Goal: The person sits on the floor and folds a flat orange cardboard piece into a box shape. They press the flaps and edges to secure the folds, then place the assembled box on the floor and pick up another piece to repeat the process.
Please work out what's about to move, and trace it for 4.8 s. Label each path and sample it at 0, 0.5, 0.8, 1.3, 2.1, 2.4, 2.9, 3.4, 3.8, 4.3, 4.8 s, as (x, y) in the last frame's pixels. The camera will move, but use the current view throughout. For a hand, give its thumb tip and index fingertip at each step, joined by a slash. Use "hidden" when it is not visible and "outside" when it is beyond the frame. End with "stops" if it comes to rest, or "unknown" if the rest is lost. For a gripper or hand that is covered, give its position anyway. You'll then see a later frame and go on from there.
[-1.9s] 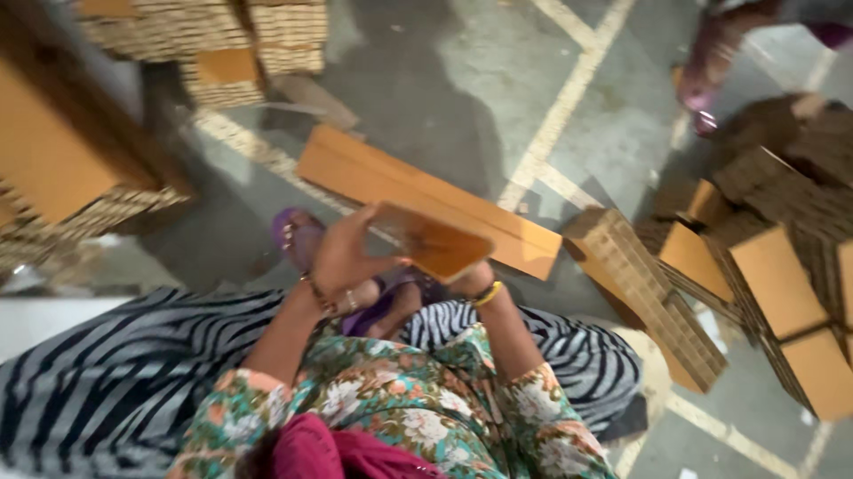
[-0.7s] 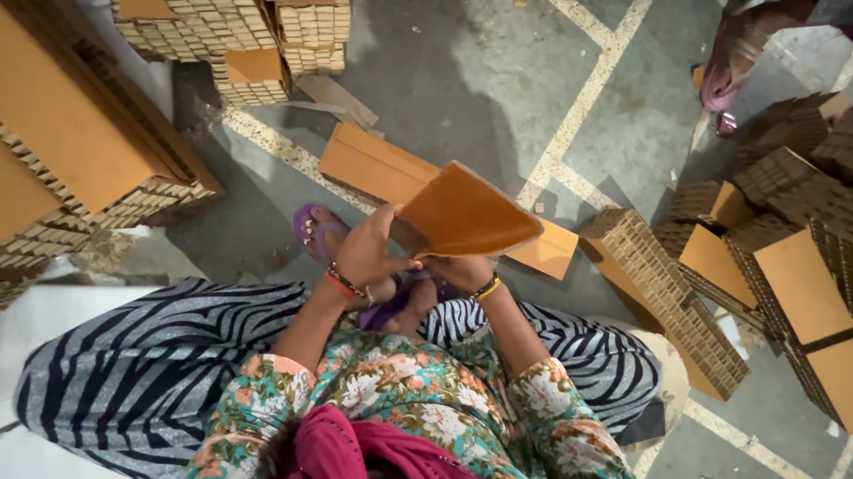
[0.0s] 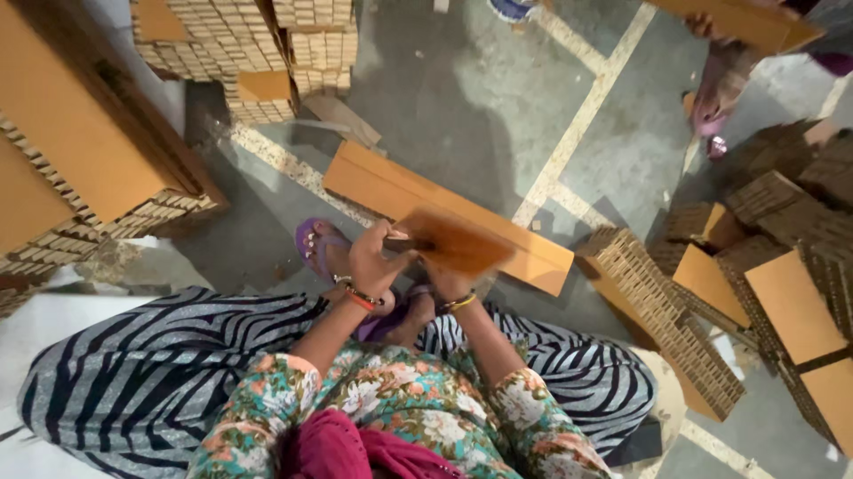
folded orange cardboard sheet: (453, 242) (433, 216) (451, 131) (478, 164) (455, 107) (483, 162) (388, 108) (411, 133) (405, 143) (410, 156) (369, 143)
left hand: (417, 249)/(397, 232) (421, 258)/(397, 210) (429, 257)/(407, 202) (423, 252)/(405, 227) (424, 253)/(398, 209) (418, 262)/(388, 203) (408, 259)/(380, 186) (425, 280)/(390, 214) (437, 258)/(408, 222) (432, 284)/(408, 217) (430, 266)/(398, 230)
right hand: (421, 253)/(422, 244) (418, 261)/(418, 250) (420, 260)/(422, 242) (422, 255)/(421, 252) (426, 255)/(425, 241) (412, 268)/(415, 256) (415, 283)/(409, 252) (422, 285)/(427, 266) (435, 267)/(437, 254) (434, 292)/(431, 268) (432, 276)/(435, 262)

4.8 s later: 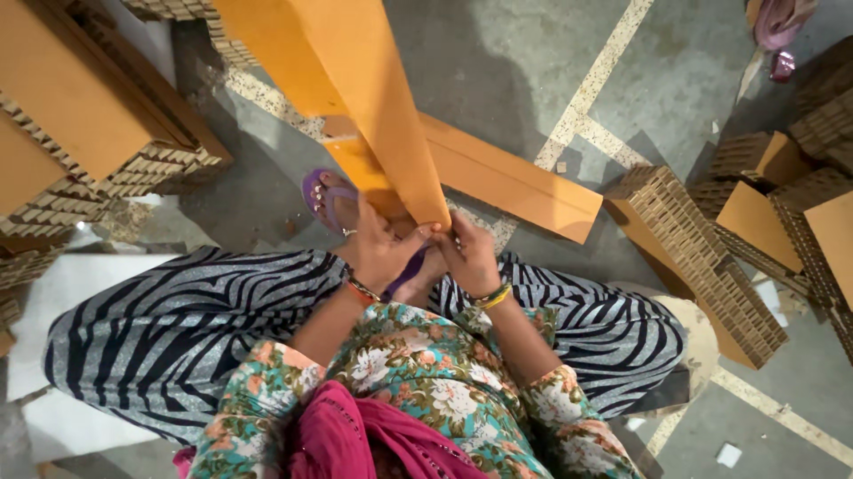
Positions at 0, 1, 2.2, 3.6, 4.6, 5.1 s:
folded orange cardboard sheet: (360, 87) (641, 65) (614, 197) (455, 191) (456, 176) (462, 184)
left hand: (433, 226)/(397, 187) (463, 247)/(451, 197) (410, 190)/(386, 133) (391, 186)/(413, 168) (401, 184)/(416, 162) (441, 214)/(467, 146)
right hand: (437, 235)/(440, 220) (485, 215)/(491, 208) (574, 214)/(592, 197) (499, 236)/(499, 205) (466, 217)/(490, 175) (440, 215)/(479, 156)

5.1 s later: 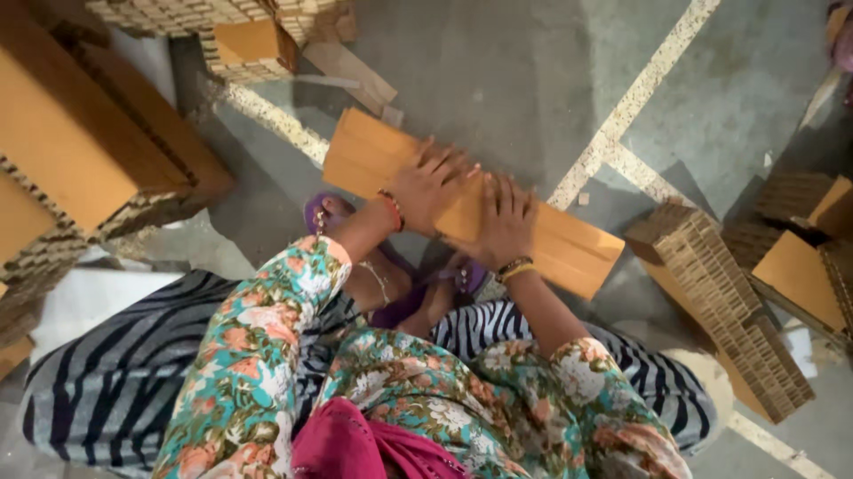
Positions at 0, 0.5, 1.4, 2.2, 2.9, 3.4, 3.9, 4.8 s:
folded orange cardboard sheet: (469, 206) (470, 204) (470, 192) (475, 203) (464, 194) (474, 204) (452, 198) (453, 193)
left hand: (446, 238)/(475, 165) (447, 238)/(474, 174) (390, 198)/(400, 126) (390, 214)/(401, 135) (424, 200)/(443, 158) (442, 226)/(468, 173) (363, 163)/(356, 140) (288, 120)/(292, 117)
right hand: (445, 240)/(489, 176) (444, 233)/(484, 174) (510, 249)/(542, 186) (508, 252)/(545, 190) (438, 220)/(469, 156) (441, 227)/(478, 168) (525, 254)/(556, 195) (518, 257)/(548, 204)

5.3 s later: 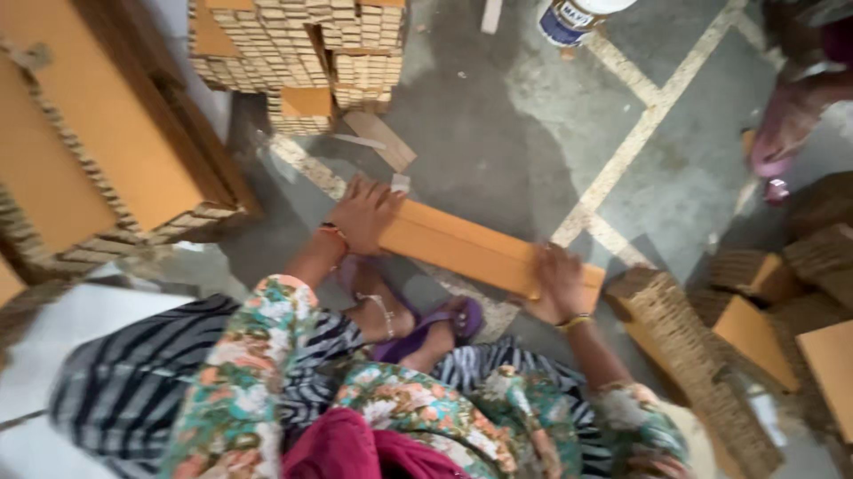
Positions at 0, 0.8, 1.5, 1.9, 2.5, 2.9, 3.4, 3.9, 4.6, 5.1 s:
folded orange cardboard sheet: (473, 250) (472, 244) (478, 244) (474, 238) (482, 242) (481, 241) (467, 231) (485, 241) (477, 226) (469, 246)
left hand: (387, 256)/(399, 193) (413, 237)/(433, 196) (404, 246)/(415, 188) (396, 233)/(402, 189) (408, 220)/(414, 189) (483, 229)/(474, 209) (469, 220)/(461, 203) (442, 216)/(439, 196) (404, 185)/(401, 179) (424, 213)/(415, 200)
right hand: (509, 301)/(539, 250) (418, 256)/(439, 195) (539, 289)/(562, 250) (545, 268)/(558, 238) (550, 266)/(567, 238) (472, 231)/(483, 213) (460, 225)/(471, 213) (494, 259)/(517, 225) (574, 254)/(583, 240) (513, 257)/(542, 235)

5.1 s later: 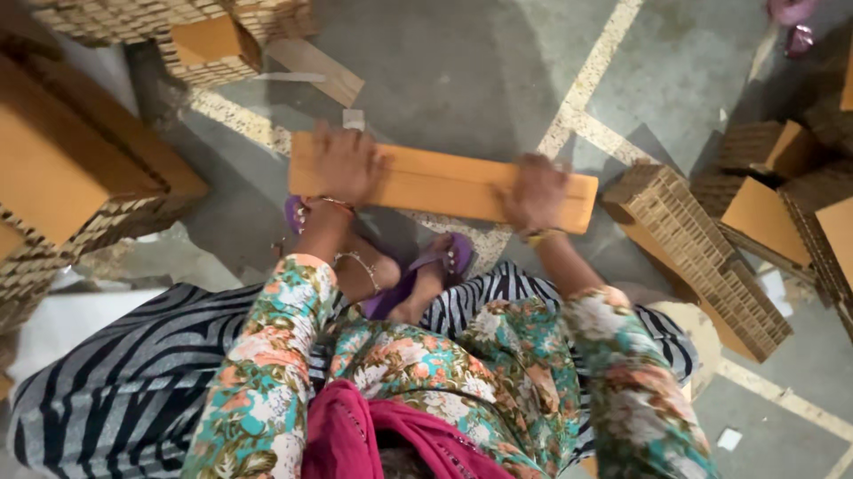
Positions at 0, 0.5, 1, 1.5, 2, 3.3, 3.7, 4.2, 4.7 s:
folded orange cardboard sheet: (443, 184) (454, 160) (451, 170) (450, 170) (448, 153) (455, 154) (449, 157) (438, 175) (450, 166)
left hand: (383, 156)/(370, 141) (471, 129)/(473, 119) (642, 439)/(685, 456) (425, 158)/(430, 143) (317, 101)/(321, 107) (481, 140)/(473, 124) (458, 134)/(453, 125) (312, 102)/(308, 112) (308, 93)/(306, 104)
right hand: (495, 187)/(524, 156) (462, 167)/(473, 140) (458, 163)/(469, 144) (566, 167)/(571, 157) (572, 154)/(569, 152) (473, 149)/(485, 135) (470, 151)/(482, 132) (600, 169)/(588, 170) (607, 155)/(603, 164)

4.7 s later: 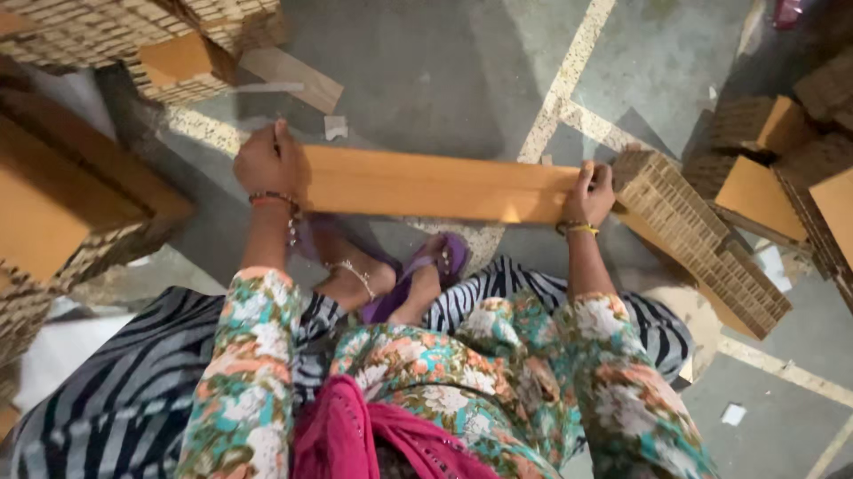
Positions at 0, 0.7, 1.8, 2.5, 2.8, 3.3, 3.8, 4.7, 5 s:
folded orange cardboard sheet: (433, 186) (444, 186) (453, 188) (440, 181) (440, 181) (443, 178) (441, 176) (449, 186) (439, 192)
left hand: (281, 125)/(281, 136) (269, 145)/(280, 152) (341, 136)/(319, 117) (444, 157)/(434, 160) (445, 156)/(434, 157) (343, 125)/(334, 127) (329, 132)/(322, 134) (461, 182)/(445, 178) (469, 185)/(455, 172)
right hand: (590, 163)/(586, 172) (606, 168)/(600, 174) (560, 181)/(570, 174) (449, 162)/(454, 165) (449, 161)/(455, 162) (500, 180)/(505, 163) (541, 184)/(541, 173) (512, 185)/(514, 176) (504, 184)/(508, 173)

